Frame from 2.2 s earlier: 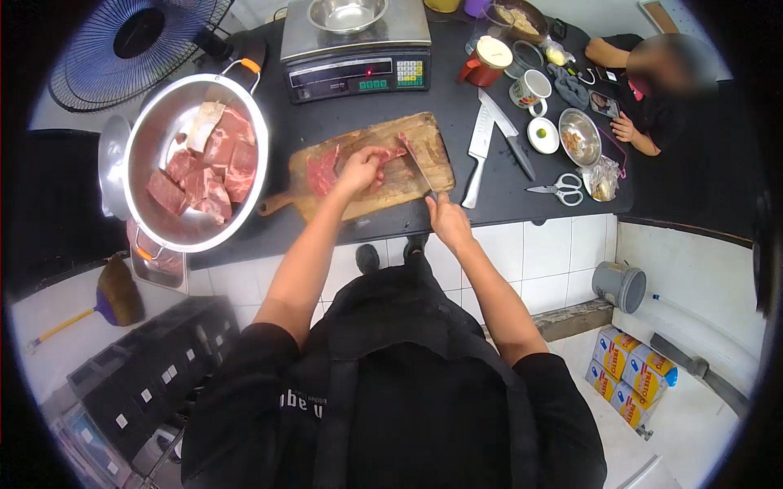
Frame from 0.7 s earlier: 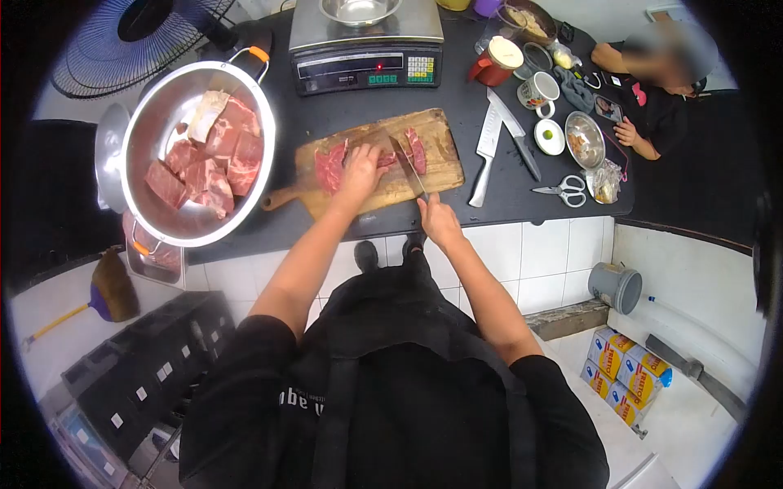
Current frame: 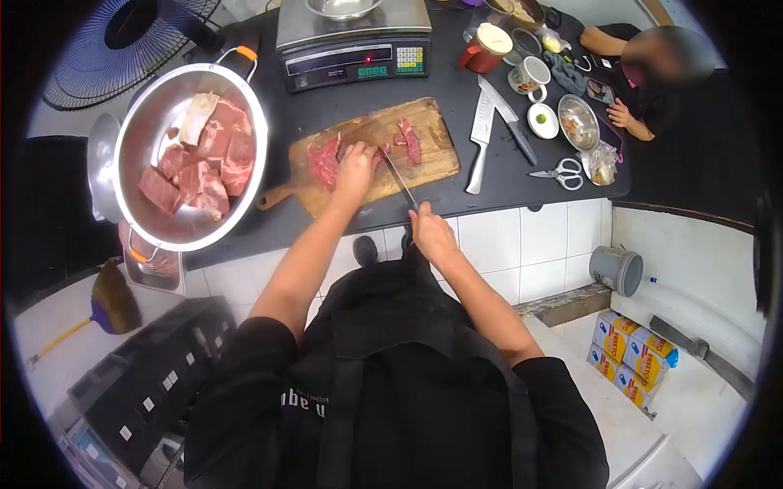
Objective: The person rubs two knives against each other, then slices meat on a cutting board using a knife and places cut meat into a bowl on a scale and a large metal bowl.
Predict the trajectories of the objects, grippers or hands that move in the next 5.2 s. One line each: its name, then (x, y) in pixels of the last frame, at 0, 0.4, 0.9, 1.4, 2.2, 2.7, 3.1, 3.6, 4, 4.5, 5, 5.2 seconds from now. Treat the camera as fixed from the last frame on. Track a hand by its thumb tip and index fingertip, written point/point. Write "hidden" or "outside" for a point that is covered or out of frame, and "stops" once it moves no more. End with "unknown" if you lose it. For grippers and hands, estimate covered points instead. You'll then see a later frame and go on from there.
black-handled kitchen knife: (400, 181) (401, 181) (405, 147) (438, 143) (440, 141) (437, 139) (438, 142) (439, 143) (438, 140) (391, 174) stops
strip of raw meat: (376, 156) (375, 155) (373, 157) hidden hidden hidden (367, 164) (367, 164) (367, 164) (362, 166) (369, 161) (370, 161)
left hand: (378, 158)/(376, 149) (377, 158)/(374, 150) (379, 160)/(374, 147) (384, 127)/(381, 122) (394, 133)/(385, 120) (400, 139)/(397, 133) (333, 20)/(342, 8) outside (199, 88)/(193, 89) (362, 172)/(356, 158) (367, 168)/(362, 157) (368, 166)/(363, 157)
right hand: (412, 212)/(425, 216) (413, 212)/(426, 216) (418, 177)/(428, 184) (455, 172)/(464, 179) (456, 164)/(466, 170) (452, 162)/(461, 171) (453, 167)/(461, 169) (456, 164)/(466, 170) (452, 165)/(462, 172) (411, 203)/(425, 204) stops

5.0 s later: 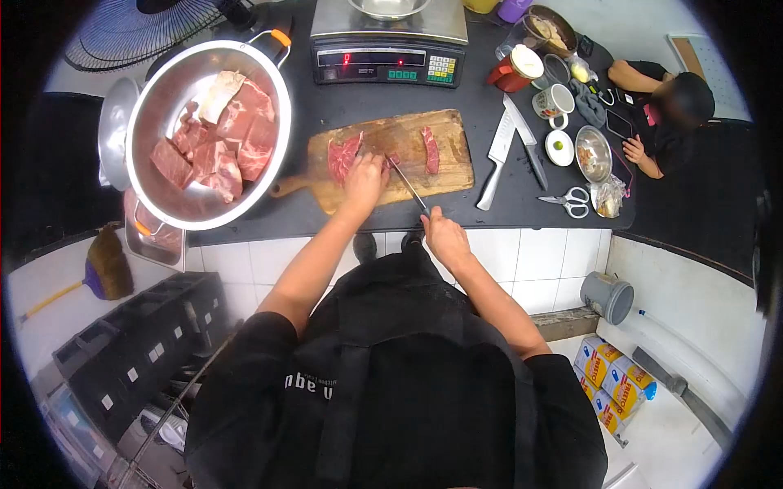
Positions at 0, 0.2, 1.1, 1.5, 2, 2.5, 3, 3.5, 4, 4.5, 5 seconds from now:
black-handled kitchen knife: (409, 186) (409, 186) (411, 184) (407, 188) (425, 186) (475, 155) (468, 145) stops
small raw meat cube: hidden hidden hidden hidden (358, 125) outside outside outside hidden hidden hidden
pair of raw meat cubes: hidden hidden (404, 153) (404, 153) (404, 153) (404, 153) (397, 136) (388, 114) hidden hidden hidden
left hand: (386, 171)/(382, 159) (387, 169)/(383, 160) (385, 169)/(383, 156) (385, 168)/(383, 158) (369, 124)/(364, 116) (387, 16)/(369, 1) (410, 161)/(411, 144) (389, 102)/(391, 103) outside outside (207, 59)/(179, 48)
right hand: (424, 219)/(436, 220) (424, 219)/(436, 220) (424, 214)/(437, 216) (418, 217)/(431, 220) (437, 215)/(448, 219) (485, 187)/(491, 193) (486, 168)/(495, 173) (486, 167)/(494, 168) (480, 171)/(489, 174) stops

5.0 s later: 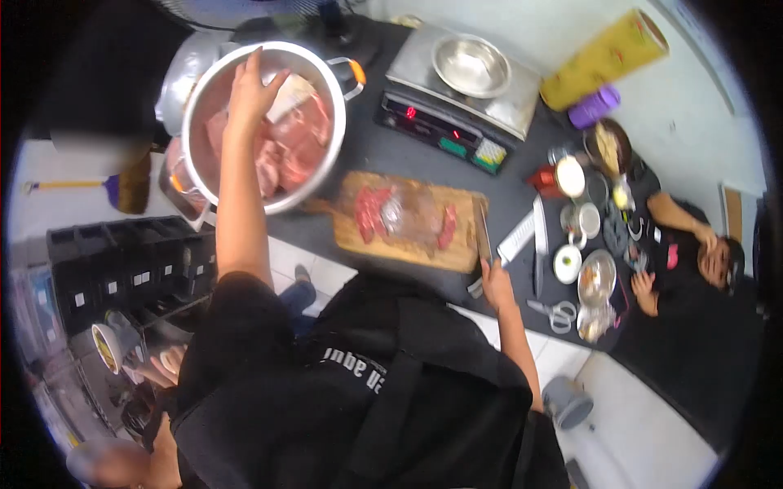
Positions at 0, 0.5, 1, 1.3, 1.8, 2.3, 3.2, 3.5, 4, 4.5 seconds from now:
black-handled kitchen knife: (483, 235) (474, 241) (469, 254) (469, 246) (468, 254) (473, 253) (445, 264) (444, 259) (442, 251) (442, 247)
marbled strip of raw meat: (447, 227) (444, 225) (442, 223) (417, 228) (418, 232) (433, 230) stops
left hand: (284, 71)/(262, 46) (451, 220)/(453, 218) (442, 228)/(440, 217) (422, 237)/(415, 223) (419, 241)/(415, 224) (425, 245)/(441, 220) (433, 235)/(432, 228) stops
right hand: (484, 262)/(492, 269) (476, 270)/(482, 271) (468, 277)/(477, 283) (465, 274)/(478, 276) (463, 282)/(474, 284) (469, 282)/(476, 286) (446, 292)/(455, 296) (444, 284)/(453, 289) (439, 278)/(448, 281) (440, 275)/(449, 278)

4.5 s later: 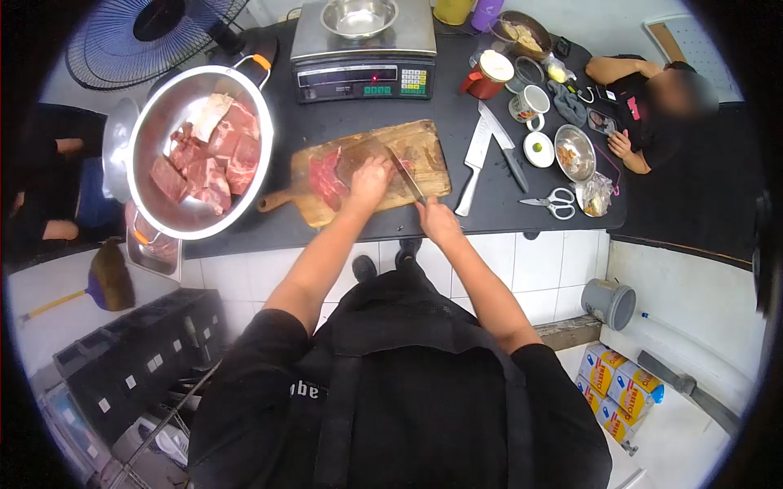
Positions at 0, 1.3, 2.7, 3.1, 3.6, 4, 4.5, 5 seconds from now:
black-handled kitchen knife: (407, 178) (433, 160) (419, 174) (419, 174) (420, 180) (408, 175) stops
marbled strip of raw meat: (391, 169) (385, 167) (400, 154) (400, 155) (396, 155) (385, 161) stops
left hand: (392, 172)/(387, 169) (383, 166)/(380, 144) (400, 160)/(397, 150) (399, 161)/(398, 154) (398, 161)/(398, 148) (388, 168)/(383, 153) (390, 166)/(386, 156) (391, 165)/(387, 161)
right hand: (419, 205)/(430, 206) (448, 188)/(453, 191) (430, 202)/(440, 203) (430, 203)/(440, 205) (431, 207)/(442, 204) (421, 203)/(432, 203) (422, 206)/(433, 206) (417, 198)/(428, 197)

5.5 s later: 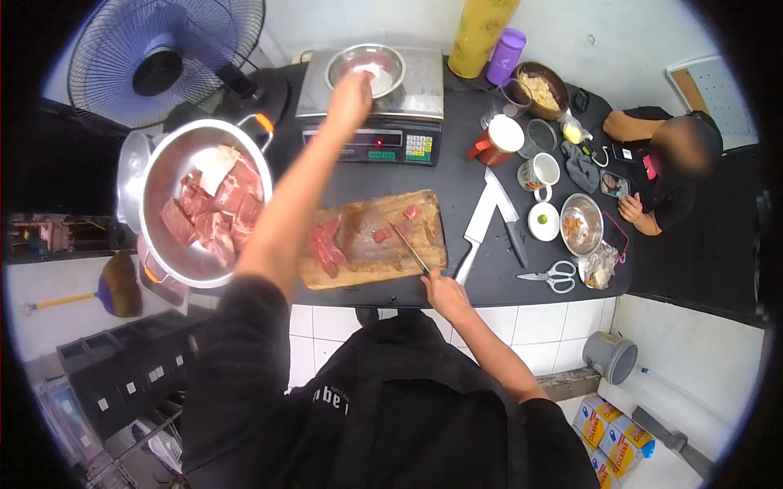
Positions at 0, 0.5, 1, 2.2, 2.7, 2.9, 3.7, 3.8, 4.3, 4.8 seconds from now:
black-handled kitchen knife: (412, 251) (445, 232) (432, 235) (407, 254) (423, 261) (427, 258) (435, 244) stops
small oblong meat chunk: (382, 233) (382, 233) (382, 233) (382, 233) (385, 234) (385, 232) (384, 85) (384, 85) (384, 85) (381, 147)
left hand: (372, 88)/(372, 76) (375, 77)/(366, 72) (392, 80)/(390, 74) (220, 177)/(221, 172) (381, 245)/(381, 235) (378, 234)/(377, 228) (317, 52)/(304, 43) (310, 59)/(297, 52) (331, 61)/(322, 50) (387, 79)/(380, 74)
right hand: (425, 279)/(435, 277) (452, 259)/(462, 260) (443, 262)/(454, 264) (416, 283)/(427, 280) (430, 289)/(440, 291) (434, 286)/(445, 289) (451, 266)/(461, 274) stops

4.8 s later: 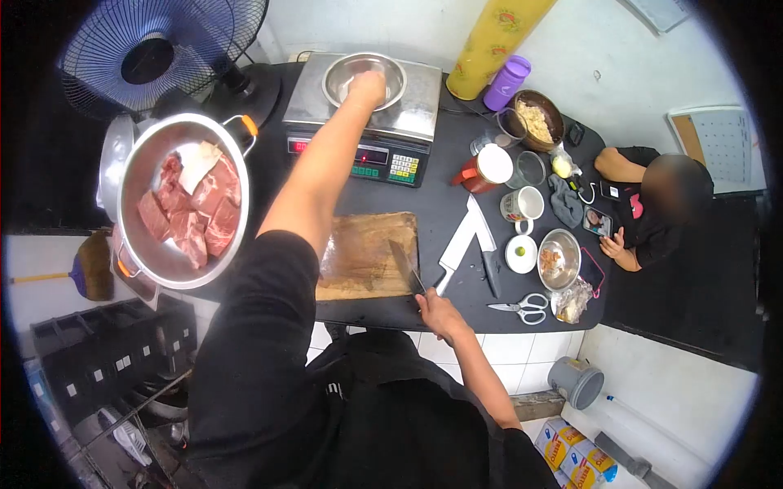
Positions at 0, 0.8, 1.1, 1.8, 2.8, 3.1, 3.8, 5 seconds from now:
black-handled kitchen knife: (406, 269) (386, 283) (380, 296) (359, 293) (372, 286) (388, 286) (382, 293) (390, 292)
slab of sliced raw meat: (298, 258) (298, 258) (298, 258) (298, 258) (298, 258) (298, 258) (298, 258) (340, 265)
small oblong meat chunk: (366, 166) (353, 256) (357, 255) (348, 261) (345, 252) hidden hidden hidden
left hand: (382, 93)/(376, 86) (343, 269)/(343, 252) (355, 260)/(354, 256) (347, 270)/(343, 265) (332, 256)/(334, 251) (344, 261)/(345, 253) (180, 189)/(167, 171) (351, 258)/(349, 251)
right hand: (420, 295)/(429, 303) (390, 315)/(401, 316) (385, 328)/(396, 329) (366, 322)/(378, 321) (379, 311)/(386, 318) (390, 311)/(394, 319) (386, 317)/(398, 322) (389, 322)/(397, 320)

